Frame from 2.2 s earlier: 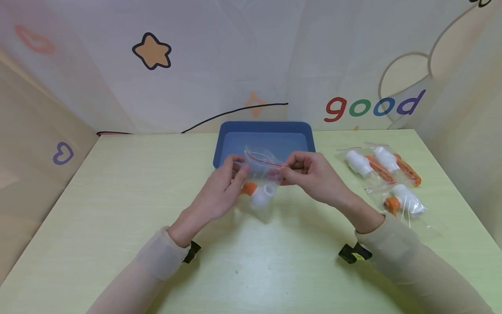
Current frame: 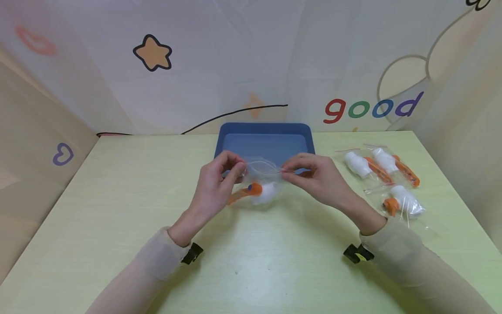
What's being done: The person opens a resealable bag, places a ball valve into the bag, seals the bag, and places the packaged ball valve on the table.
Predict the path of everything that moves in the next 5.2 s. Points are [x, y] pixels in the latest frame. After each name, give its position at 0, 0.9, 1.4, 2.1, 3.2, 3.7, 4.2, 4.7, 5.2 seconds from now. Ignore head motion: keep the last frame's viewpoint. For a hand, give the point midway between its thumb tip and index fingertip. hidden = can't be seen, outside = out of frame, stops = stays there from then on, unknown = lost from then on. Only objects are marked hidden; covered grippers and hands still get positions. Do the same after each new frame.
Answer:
clear zip bag containing a white ball valve with orange handle: [261, 185] [264, 189] [260, 191] [265, 194] [266, 197] [268, 196] [270, 194] [274, 197] [269, 193]
left hand: [248, 167] [255, 170] [256, 172] [261, 174] [266, 179] [268, 178] [270, 176] [274, 180] [270, 175]
right hand: [284, 175] [285, 174] [279, 176] [280, 179] [274, 182] [275, 182] [281, 180] [282, 181] [282, 171]

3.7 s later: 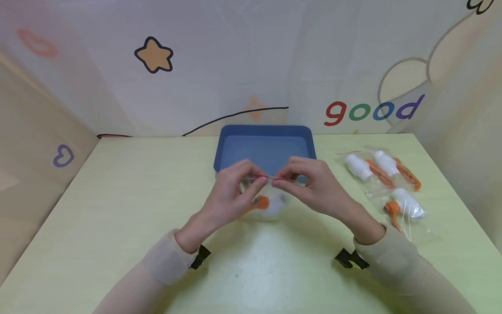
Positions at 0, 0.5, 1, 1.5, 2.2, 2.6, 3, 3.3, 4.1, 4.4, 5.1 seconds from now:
clear zip bag containing a white ball valve with orange handle: [269, 199] [271, 197] [275, 199] [270, 196] [268, 185] [272, 184] [275, 184] [280, 187] [327, 189] [343, 193] [359, 198]
left hand: [269, 180] [271, 178] [275, 183] [271, 177] [270, 167] [274, 167] [275, 167] [273, 168] [253, 174] [253, 180] [252, 195]
right hand: [276, 184] [282, 182] [283, 184] [283, 174] [273, 187] [271, 183] [275, 183] [280, 185] [323, 194] [342, 200] [355, 199]

